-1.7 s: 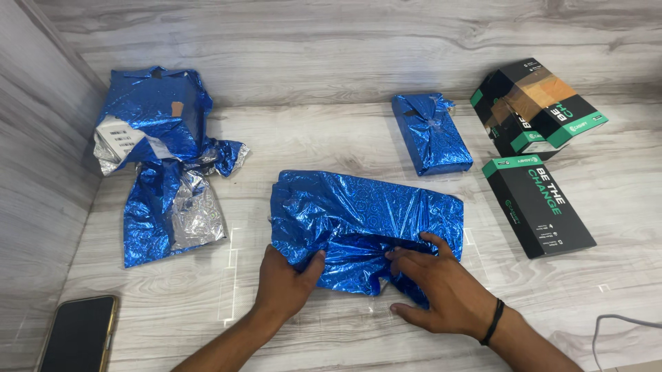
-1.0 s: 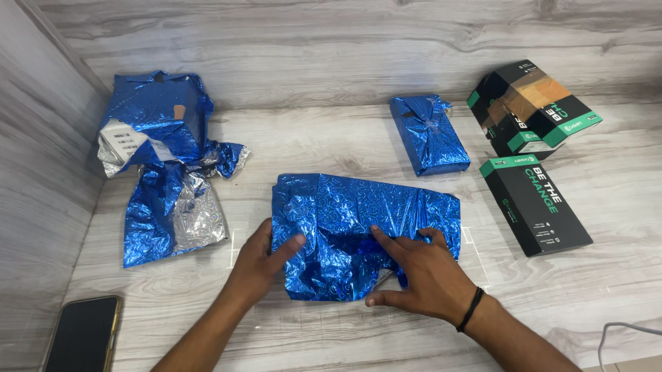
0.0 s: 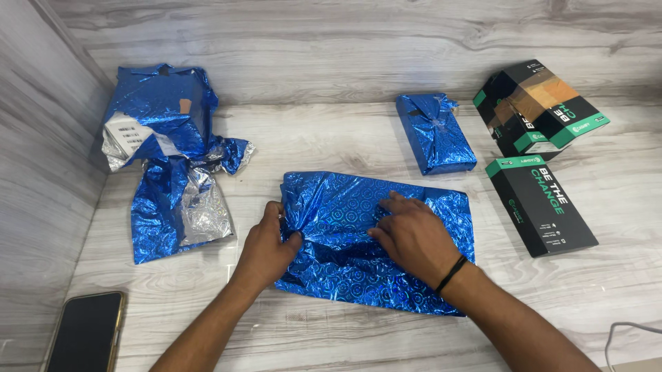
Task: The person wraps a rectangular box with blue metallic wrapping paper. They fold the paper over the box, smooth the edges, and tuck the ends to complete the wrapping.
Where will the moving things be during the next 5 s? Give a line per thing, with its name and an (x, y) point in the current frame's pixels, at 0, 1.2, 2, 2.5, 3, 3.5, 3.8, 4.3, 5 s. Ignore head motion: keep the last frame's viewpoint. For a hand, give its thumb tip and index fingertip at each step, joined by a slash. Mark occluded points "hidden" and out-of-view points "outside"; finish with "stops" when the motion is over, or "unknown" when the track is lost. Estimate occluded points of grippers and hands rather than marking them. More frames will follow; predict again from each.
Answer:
box in blue metallic wrapping paper: (372, 238) (371, 227) (367, 227) (367, 239) (354, 247) (351, 249) (350, 249) (353, 244) (352, 243)
left hand: (298, 235)/(285, 212) (348, 216)/(339, 171) (375, 233)/(361, 174) (372, 232)/(356, 176) (357, 239)/(339, 182) (357, 241)/(337, 183) (356, 241)/(336, 183) (355, 241)/(335, 183) (356, 247)/(337, 183)
right hand: (373, 236)/(383, 233) (374, 240)/(369, 203) (385, 251)/(393, 189) (464, 197)/(449, 170) (442, 194)/(431, 186) (435, 192)/(435, 171) (430, 197)/(429, 184) (417, 206)/(419, 178) (381, 249)/(370, 213)

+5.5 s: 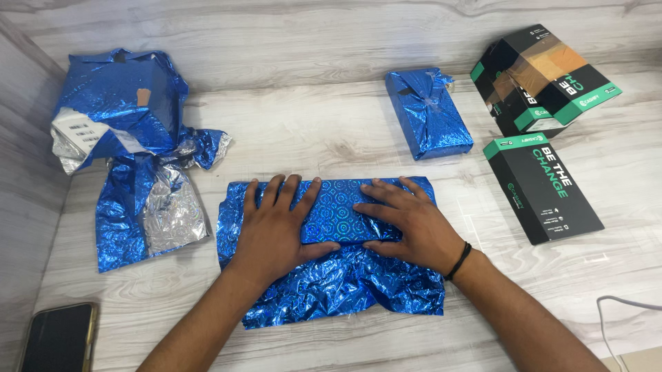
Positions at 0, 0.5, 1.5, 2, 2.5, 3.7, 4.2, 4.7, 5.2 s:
box in blue metallic wrapping paper: (334, 244) (333, 246) (339, 243) (334, 240) (336, 225) (338, 207) (323, 183) (327, 216) (331, 217)
left hand: (339, 249)/(318, 179) (332, 255)/(320, 183) (331, 229)/(317, 193) (330, 212)/(317, 206) (333, 202)/(317, 196) (322, 230)/(315, 165) (294, 234)/(305, 156) (299, 255)/(305, 178) (309, 266)/(320, 199)
right hand: (367, 249)/(355, 209) (371, 252)/(358, 207) (370, 312)/(359, 224) (406, 284)/(370, 209) (395, 235)/(369, 201) (378, 212)/(362, 186) (380, 180)/(351, 148) (362, 200)/(351, 180) (373, 208)/(364, 202)

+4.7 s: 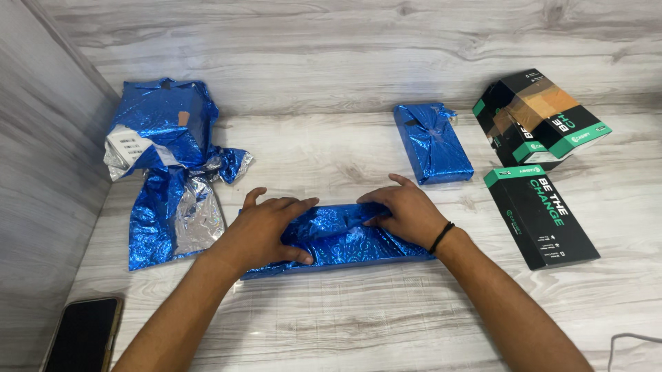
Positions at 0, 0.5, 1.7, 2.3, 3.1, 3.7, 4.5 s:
left hand: (309, 269)/(319, 199) (318, 280)/(332, 217) (326, 255)/(320, 238) (307, 243)/(317, 236) (312, 249)/(318, 249) (314, 256)/(318, 253) (334, 293)/(336, 250)
right hand: (370, 223)/(361, 204) (379, 231)/(372, 224) (361, 237)/(358, 224) (352, 252)/(355, 228) (348, 280)/(351, 234) (349, 279)/(350, 244) (348, 278)/(358, 253)

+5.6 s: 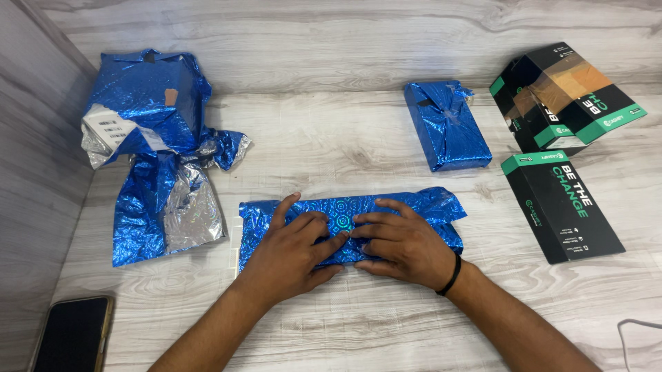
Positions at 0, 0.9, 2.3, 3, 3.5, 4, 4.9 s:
box in blue metallic wrapping paper: (348, 229) (349, 229) (347, 228) (357, 240) (358, 245) (363, 259) (373, 273)
left hand: (340, 273)/(343, 238) (339, 273)/(345, 239) (339, 271)/(344, 237) (303, 237)/(328, 204) (337, 255)/(324, 197) (345, 280)/(330, 202) (352, 317)/(352, 222)
right hand: (359, 269)/(370, 256) (372, 267)/(373, 261) (366, 271)/(361, 249) (384, 217)/(397, 218) (363, 271)/(361, 225) (361, 324)/(338, 232) (382, 205)/(397, 168)

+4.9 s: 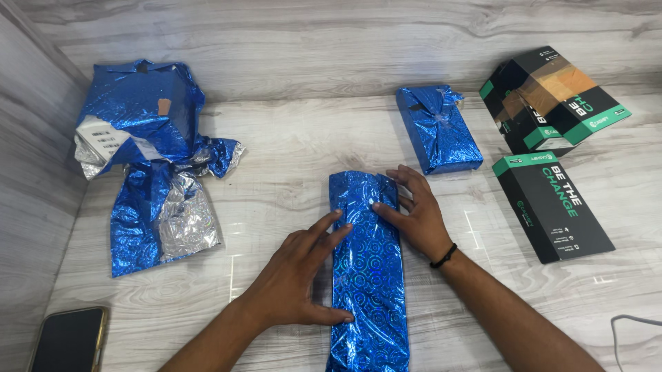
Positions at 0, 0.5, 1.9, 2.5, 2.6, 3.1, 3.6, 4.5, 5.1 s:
box in blue metallic wrapping paper: (367, 277) (369, 276) (368, 268) (365, 267) (366, 266) (364, 259) stops
left hand: (347, 322)/(346, 226) (355, 245)/(334, 191) (349, 225)/(321, 176) (350, 221)/(323, 178) (350, 222)/(324, 180) (349, 221)/(327, 198) (340, 213)/(322, 182) (350, 224)/(324, 181) (351, 223)/(328, 181)
right hand: (376, 209)/(390, 173) (366, 211)/(381, 161) (368, 193)/(373, 155) (352, 187)/(343, 162) (345, 174)/(337, 168) (330, 176)/(337, 175) (362, 199)/(335, 158) (343, 206)/(320, 178) (345, 203)/(332, 186)

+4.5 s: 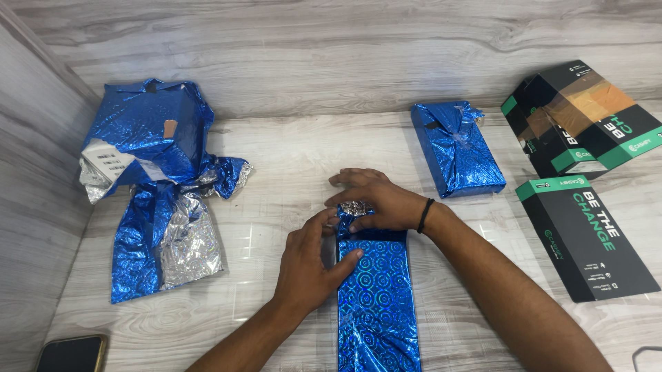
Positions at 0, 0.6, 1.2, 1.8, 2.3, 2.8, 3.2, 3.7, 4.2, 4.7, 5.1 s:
left hand: (359, 257)/(333, 210) (360, 255)/(336, 211) (361, 258)/(351, 225) (361, 257)/(354, 236) stops
right hand: (353, 234)/(329, 204) (355, 231)/(341, 214) (359, 225)/(355, 217) (365, 211)/(355, 210) (356, 223)/(349, 207) (351, 219)/(354, 205) (385, 199)/(400, 172) (384, 236)/(398, 203) (377, 231)/(389, 208) (386, 228)/(377, 222) (383, 237)/(371, 222)

